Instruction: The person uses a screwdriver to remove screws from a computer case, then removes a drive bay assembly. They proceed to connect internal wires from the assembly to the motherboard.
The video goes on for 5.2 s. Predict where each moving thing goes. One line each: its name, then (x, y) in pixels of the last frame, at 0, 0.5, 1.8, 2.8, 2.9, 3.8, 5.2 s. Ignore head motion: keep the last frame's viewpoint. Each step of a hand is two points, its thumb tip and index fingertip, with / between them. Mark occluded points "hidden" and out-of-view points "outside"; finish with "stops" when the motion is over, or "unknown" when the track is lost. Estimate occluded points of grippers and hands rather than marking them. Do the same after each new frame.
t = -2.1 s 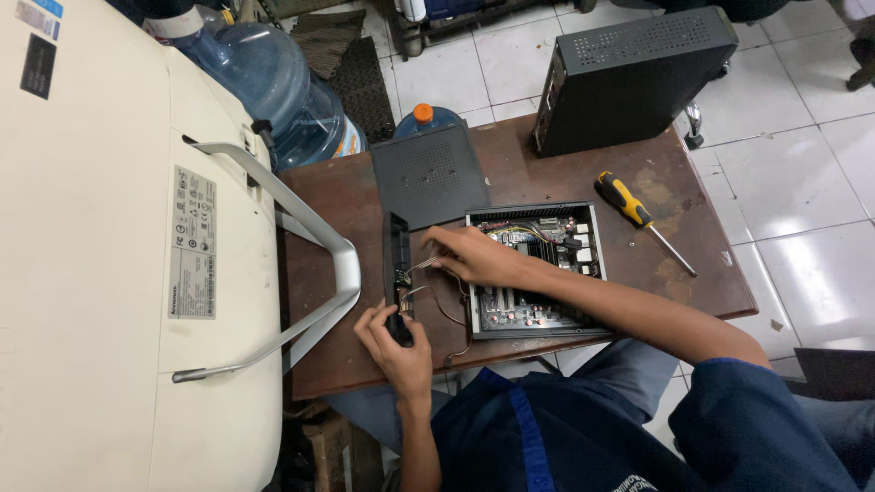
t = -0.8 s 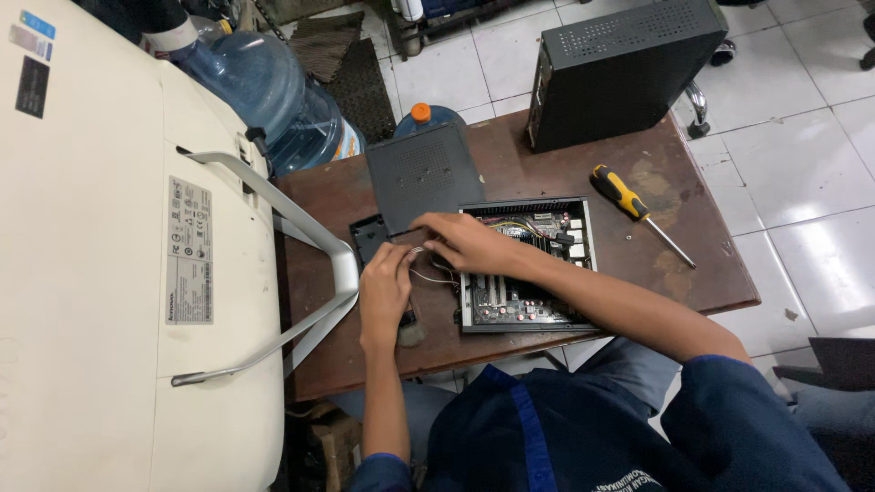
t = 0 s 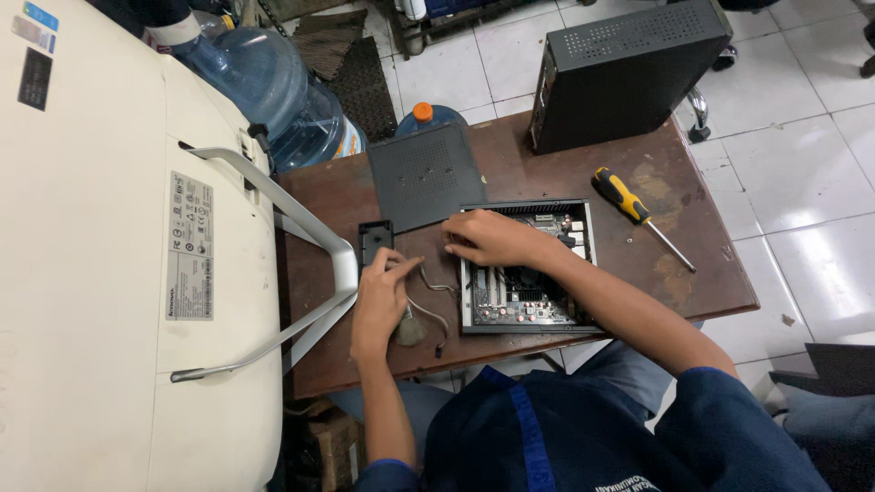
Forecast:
black front panel with green circuit board: (377, 253) (377, 280) stops
gray front panel cables: (431, 283) (409, 291) (397, 296) (396, 296) (396, 297) (443, 277) (399, 293)
left hand: (399, 274)/(424, 262) (450, 307)/(457, 283) (449, 290)/(450, 256) (451, 283)/(461, 266) (453, 270)/(462, 261) (453, 277)/(456, 259) (449, 280)/(461, 262)
right hand: (448, 248)/(452, 247) (450, 251)/(455, 245) (450, 249)/(451, 246) (456, 251)/(457, 246) (456, 253)/(457, 246) (472, 258)/(480, 257) (475, 274)/(475, 263)

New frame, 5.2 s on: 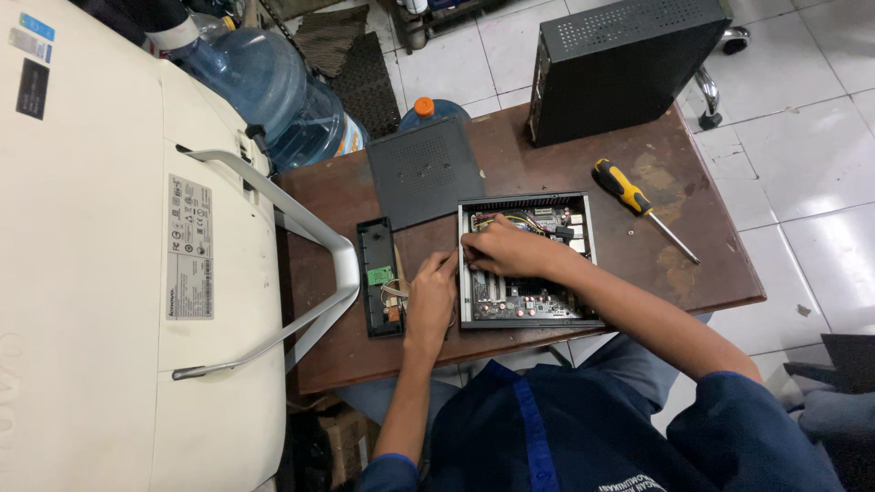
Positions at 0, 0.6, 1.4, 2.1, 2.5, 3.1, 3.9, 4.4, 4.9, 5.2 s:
black front panel with green circuit board: (379, 276) (379, 276) (379, 276) (379, 276) (379, 276) (387, 272) (426, 255) (416, 253) (418, 263) (414, 267)
gray front panel cables: (398, 288) (396, 288) (393, 288) (393, 288) (392, 290) (451, 271) (479, 264) stops
left hand: (448, 274)/(460, 257) (457, 266)/(459, 265) (455, 263)/(458, 259) (457, 261)/(458, 257) (455, 258)/(456, 255) (418, 300)/(369, 279) (439, 298)/(413, 259) (429, 287)/(419, 271) (440, 279)/(430, 280) (430, 286)/(440, 276)
right hand: (474, 268)/(474, 258) (468, 272)/(471, 260) (471, 268)/(472, 260) (471, 266)/(473, 252) (471, 264)/(480, 253) (490, 267)/(490, 260) (537, 263)/(542, 244) (523, 258)/(523, 243) (522, 246)/(524, 241) (518, 243)/(519, 240)

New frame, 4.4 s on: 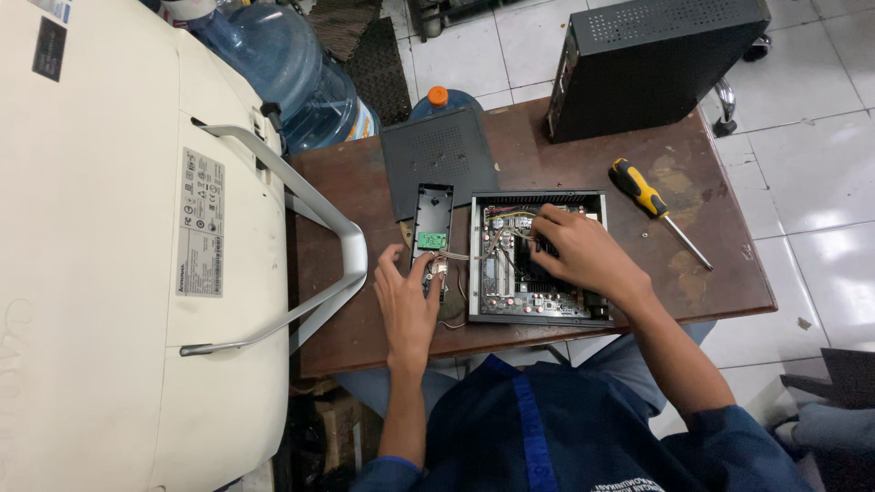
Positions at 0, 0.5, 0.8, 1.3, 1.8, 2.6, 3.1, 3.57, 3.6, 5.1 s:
black front panel with green circuit board: (431, 242) (433, 252) (431, 256) (424, 261) (425, 236) (425, 236) (425, 236) (425, 236) (425, 236) (454, 248)
gray front panel cables: (485, 253) (487, 254) (486, 256) (484, 256) (481, 251) (479, 255) (454, 273) (448, 268) (448, 268) (522, 271)
left hand: (438, 277)/(430, 261) (450, 271)/(439, 271) (440, 276)/(451, 267) (453, 273)/(435, 275) (465, 337)/(457, 321) (458, 292)/(455, 289) (464, 292)/(464, 273) (472, 291)/(464, 260) (470, 290)/(463, 259) (449, 293)/(434, 263)
right hand: (536, 254)/(536, 239) (535, 242)/(538, 236) (532, 239)/(533, 235) (529, 241)/(530, 235) (522, 243)/(531, 238) (527, 252)/(524, 245) (515, 277)/(508, 259) (485, 288)/(487, 269) (486, 284)/(488, 269) (580, 274)/(568, 267)

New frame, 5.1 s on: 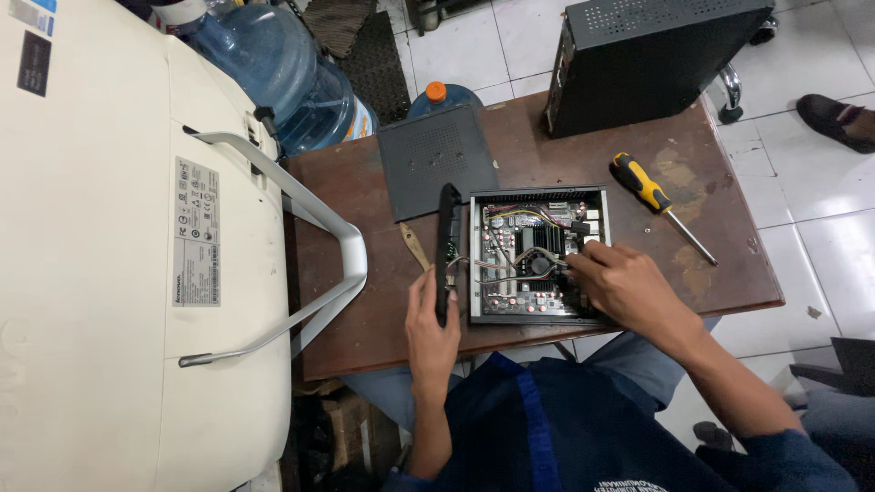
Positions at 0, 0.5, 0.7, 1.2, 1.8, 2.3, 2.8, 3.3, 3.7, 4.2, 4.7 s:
black front panel with green circuit board: (448, 254) (472, 262) (471, 261) (473, 264) (474, 258) (479, 258) (474, 262) (480, 263) (491, 260) stops
open computer case with motherboard: (541, 256) (559, 255) (558, 254) (558, 254) (564, 253) stops
gray front panel cables: (522, 269) (535, 273) (535, 269) (509, 271) (520, 263) (517, 270) (520, 268) (544, 272) (550, 271) stops
left hand: (449, 293)/(433, 264) (477, 308)/(460, 268) (478, 306)/(468, 266) (487, 309)/(473, 272) (534, 323)/(494, 279) (532, 324)/(498, 279) (531, 322)/(484, 278) (530, 319)/(480, 277) (531, 320)/(500, 275) (518, 296)/(480, 255) (511, 297)/(482, 254)
right hand: (581, 272)/(569, 265) (574, 277)/(574, 261) (562, 270)/(567, 233) (528, 265)/(523, 264) (556, 259)/(546, 259) (541, 290)/(509, 277) (552, 291)/(545, 279) (585, 293)/(600, 289) (591, 275)/(595, 277) (581, 268)/(582, 269) (590, 269)/(585, 265)

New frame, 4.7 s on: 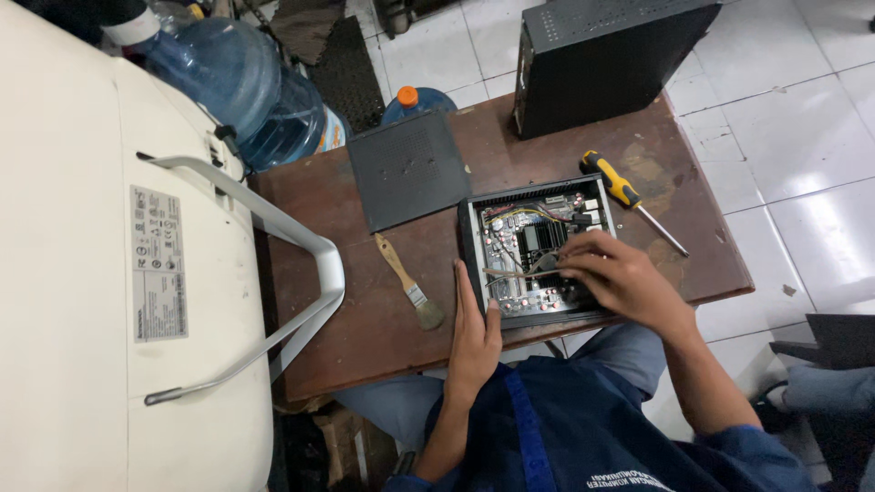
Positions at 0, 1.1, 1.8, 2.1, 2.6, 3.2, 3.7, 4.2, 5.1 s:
black front panel with green circuit board: (469, 262) (449, 251) (437, 299) stops
open computer case with motherboard: (544, 251) (521, 269) (521, 270) (521, 270) (521, 270) (521, 270) (516, 274) stops
gray front panel cables: (530, 271) (489, 301) (517, 309) (526, 301) (523, 283) (521, 273) (511, 261) (517, 251) (507, 235)
left hand: (490, 303)/(458, 262) (450, 296)/(438, 249) (502, 304)/(524, 293) (510, 301)/(520, 291) (502, 279)/(503, 271) (504, 281)/(507, 271) (479, 230)/(500, 210) (492, 227)/(499, 211) (499, 225)/(498, 225)
right hand: (566, 271)/(560, 267) (528, 336)/(522, 329) (538, 322)/(530, 317) (555, 313)/(552, 299) (560, 301)/(553, 284) (545, 264)/(534, 253) (527, 238)/(516, 223) (539, 232)/(535, 220) (511, 215)/(504, 198)

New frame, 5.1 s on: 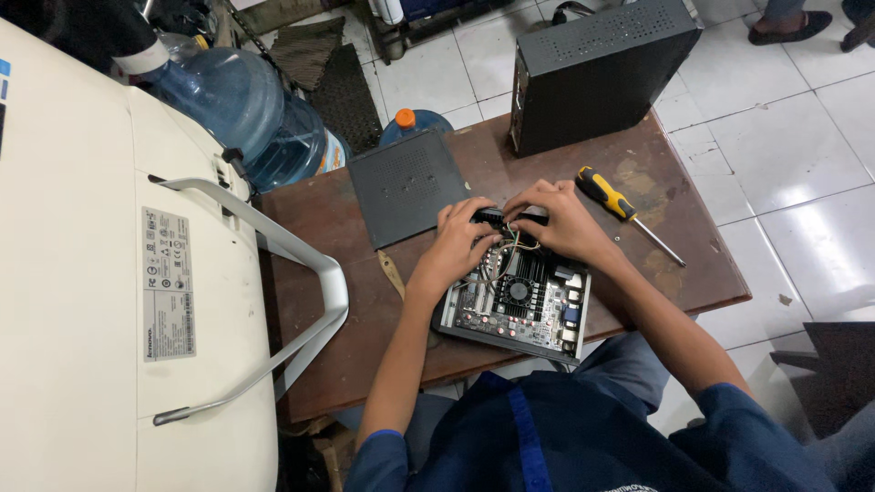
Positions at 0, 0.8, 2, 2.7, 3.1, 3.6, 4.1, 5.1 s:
left hand: (498, 239)/(498, 240) (491, 228)/(493, 224) (493, 234)/(494, 232) (490, 236)/(498, 232) (492, 236)/(494, 224) (492, 243)/(489, 223) (497, 234)/(499, 229) (489, 252)/(496, 241)
right hand: (511, 229)/(504, 212) (509, 230)/(500, 215) (510, 231)/(497, 219) (509, 229)/(492, 218) (507, 225)/(499, 220) (508, 227)/(498, 220) (504, 229)/(506, 228) (506, 229)/(508, 234)

